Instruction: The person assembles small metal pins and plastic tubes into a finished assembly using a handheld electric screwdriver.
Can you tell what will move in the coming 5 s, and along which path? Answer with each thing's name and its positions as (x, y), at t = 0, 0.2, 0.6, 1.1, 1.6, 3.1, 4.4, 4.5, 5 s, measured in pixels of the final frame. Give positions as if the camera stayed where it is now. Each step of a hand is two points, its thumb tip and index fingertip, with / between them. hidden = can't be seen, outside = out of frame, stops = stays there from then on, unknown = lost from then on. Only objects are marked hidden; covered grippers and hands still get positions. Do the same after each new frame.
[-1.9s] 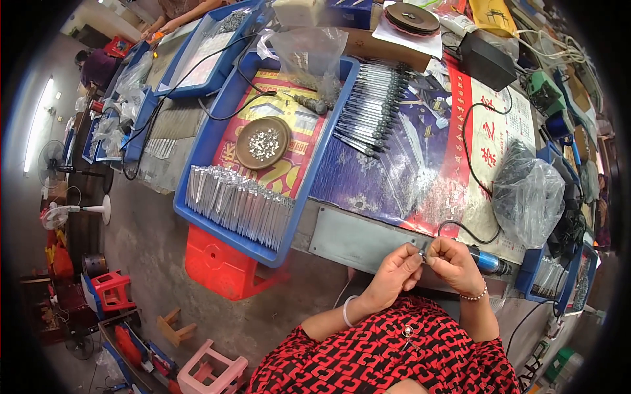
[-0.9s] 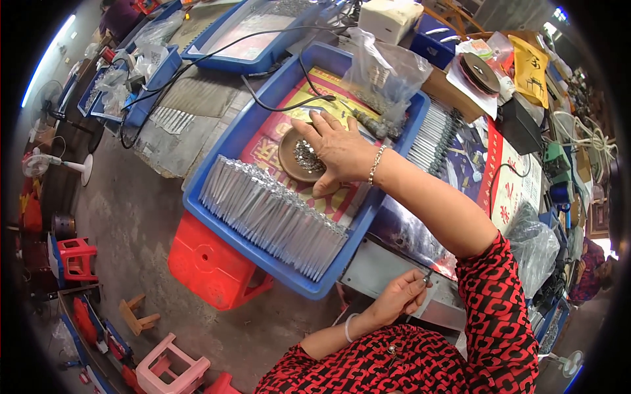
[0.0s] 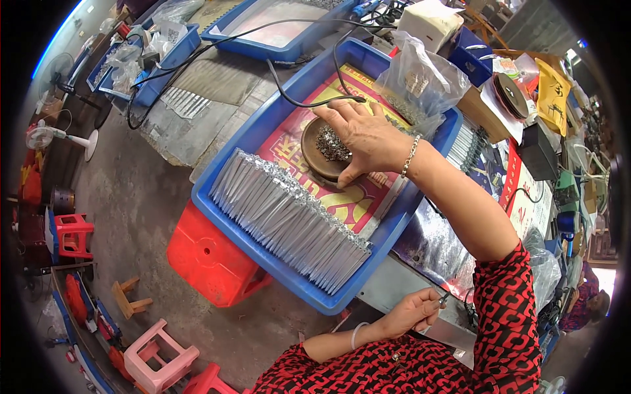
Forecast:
metal compass assembly with dark plastic head: (442, 300) (442, 301) (444, 302) (443, 301) (442, 300) (424, 301) (444, 310) (446, 310) (452, 312)
round brown dish of small metal parts: (330, 146) (331, 144) (368, 139) (405, 139) (336, 141) (341, 139) stops
left hand: (437, 302)/(443, 306) (438, 303)/(443, 306) (437, 304)/(443, 308) (437, 304)/(443, 307) (436, 303)/(442, 307) (419, 299)/(426, 304) (439, 307)/(443, 310) (439, 306)/(446, 308) (445, 309)/(451, 307)
right hand: (345, 186)/(318, 111) (343, 185)/(323, 111) (381, 181)/(362, 106) (412, 181)/(402, 108) (348, 178)/(331, 114) (464, 272)/(466, 265) (452, 316)/(453, 312) (451, 317)/(455, 313) (454, 318)/(461, 315)

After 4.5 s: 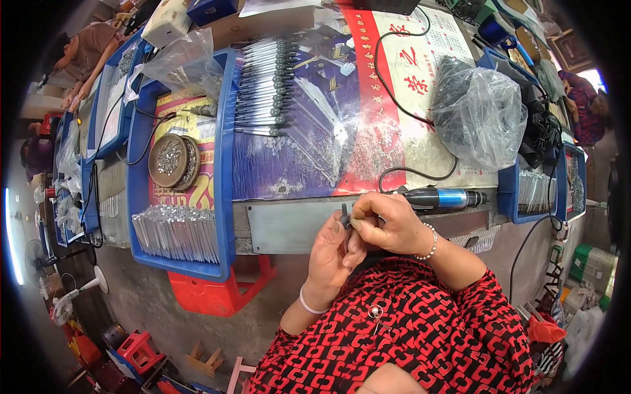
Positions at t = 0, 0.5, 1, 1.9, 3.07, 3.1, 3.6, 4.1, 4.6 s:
metal compass assembly with dark plastic head: (345, 221) (358, 217) (363, 219) (375, 238) (372, 234) (372, 235) (367, 233) (366, 220) (363, 222)
left hand: (333, 222)/(348, 218) (345, 219)/(357, 212) (358, 225)/(361, 223) (363, 242)/(374, 239) (362, 238)/(374, 230) (363, 239)/(374, 235) (359, 236)/(367, 237) (352, 220)/(374, 224) (347, 219)/(369, 223)
right hand: (357, 225)/(361, 218) (365, 223)/(369, 215) (373, 226)/(376, 219) (380, 244)/(369, 230) (370, 243)/(364, 228) (370, 243)/(364, 229) (367, 239)/(373, 223) (371, 198)/(377, 194) (360, 200)/(365, 195)

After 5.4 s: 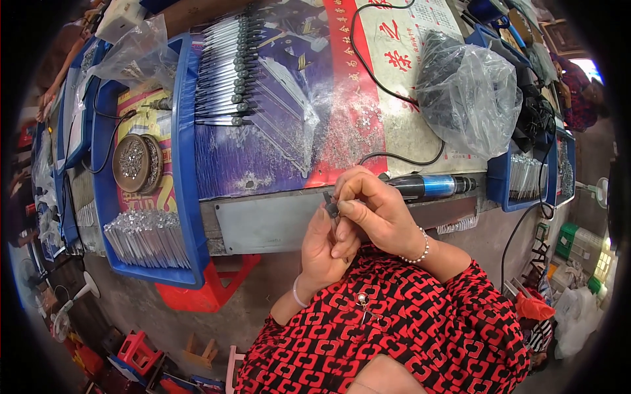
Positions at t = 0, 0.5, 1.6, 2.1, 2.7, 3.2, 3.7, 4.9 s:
metal compass assembly with dark plastic head: (332, 210) (334, 208) (329, 235) (316, 232) (292, 234) (318, 227) (339, 224) hidden
left hand: (317, 210)/(342, 209) (327, 211)/(336, 208) (329, 240)/(344, 230) (309, 230)/(331, 227) (282, 228)/(306, 231) (308, 219)/(329, 222) (318, 218)/(343, 213) (382, 190)/(393, 190)
right hand: (343, 206)/(347, 204) (340, 208)/(348, 203) (335, 242)/(333, 231) (315, 198)/(312, 204) (305, 162)/(307, 153) (343, 218)/(349, 211) (355, 219)/(359, 213) (404, 197)/(393, 188)

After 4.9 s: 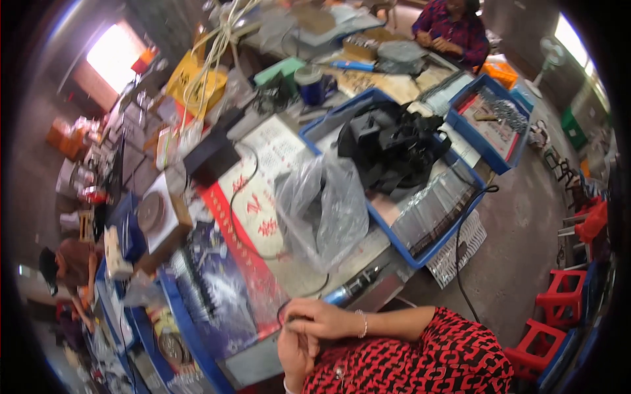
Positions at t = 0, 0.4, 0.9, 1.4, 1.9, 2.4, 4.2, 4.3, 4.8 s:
metal compass assembly with dark plastic head: hidden (266, 328) (244, 306) (247, 302) (242, 321) stops
blue and black electric screwdriver: (341, 295) (328, 298) (333, 289) (324, 295) (287, 294) (292, 300) (292, 310) stops
left hand: (287, 324)/(301, 318) (260, 329)/(271, 328) (243, 307)/(249, 302) (246, 305)/(239, 302) (325, 358)/(319, 343) (289, 345)/(283, 334) (322, 358)/(321, 350) (322, 360)/(323, 352) (325, 363)/(329, 353)
right hand: (293, 326)/(291, 321) (329, 308)/(318, 284) (341, 302)/(322, 283) (318, 334)/(291, 297) (275, 317)/(264, 295) (282, 316)/(266, 297) (282, 326)/(267, 307) (280, 327)/(267, 309) (282, 330)/(265, 314)

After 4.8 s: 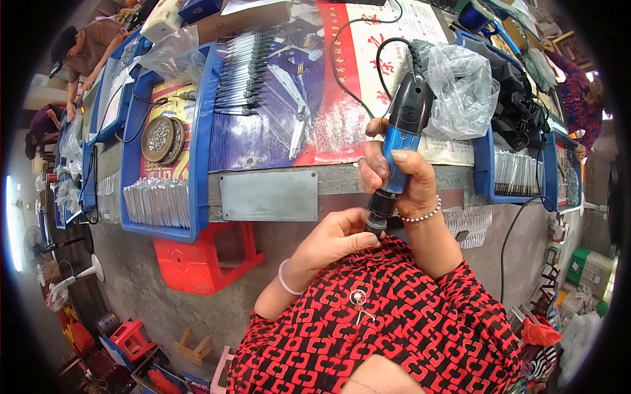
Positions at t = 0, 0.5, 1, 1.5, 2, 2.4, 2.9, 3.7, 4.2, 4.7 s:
metal compass assembly with dark plastic head: (298, 134) (298, 134) (298, 134) (298, 134) (298, 134) (298, 134) (293, 134) (286, 133) (322, 177) (332, 179)
blue and black electric screwdriver: (402, 144) (404, 137) (399, 136) (400, 136) (400, 135) (399, 132) (419, 134) (466, 153) (447, 118) (454, 99)
left hand: (377, 236)/(381, 227) (373, 229)/(381, 223) (372, 230)/(383, 227) (379, 227)/(385, 220) (377, 230)/(383, 223) (372, 226)/(384, 225) (330, 183)/(324, 171) (295, 132)/(286, 129) (323, 189)/(323, 182) (334, 192)/(335, 187)
right hand: (401, 154)/(370, 128) (404, 144)/(373, 124) (398, 143)/(367, 121) (400, 144)/(371, 123) (403, 143)/(371, 121) (404, 140)/(370, 119) (421, 143)/(390, 116) (447, 160)/(461, 115) (420, 105)/(454, 87) (433, 82)/(458, 70)

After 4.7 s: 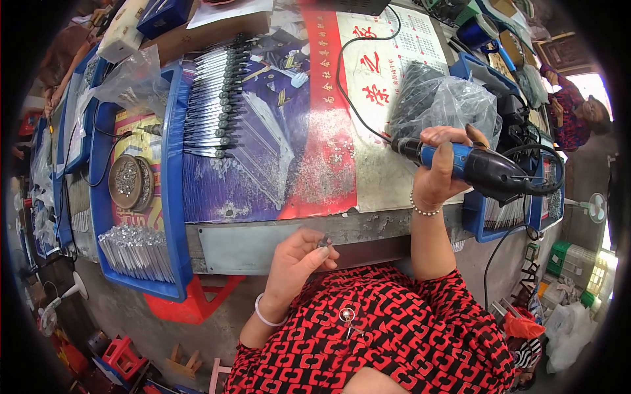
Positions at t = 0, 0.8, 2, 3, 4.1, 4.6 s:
metal compass assembly with dark plastic head: (323, 243) (326, 231) (330, 239) (328, 256) (335, 267) (345, 274)
blue and black electric screwdriver: (463, 163) (466, 170) (447, 171) (472, 309) (446, 346) (426, 364)
left hand: (324, 250)/(325, 242) (328, 227)/(335, 229) (317, 224)/(336, 223) (302, 230)/(323, 237) (306, 236)/(335, 244) (310, 247)/(337, 250)
right hand: (444, 140)/(473, 126) (446, 150)/(477, 131) (417, 153)/(451, 131) (463, 344)/(516, 282) (421, 375)/(478, 339) (390, 385)/(441, 373)

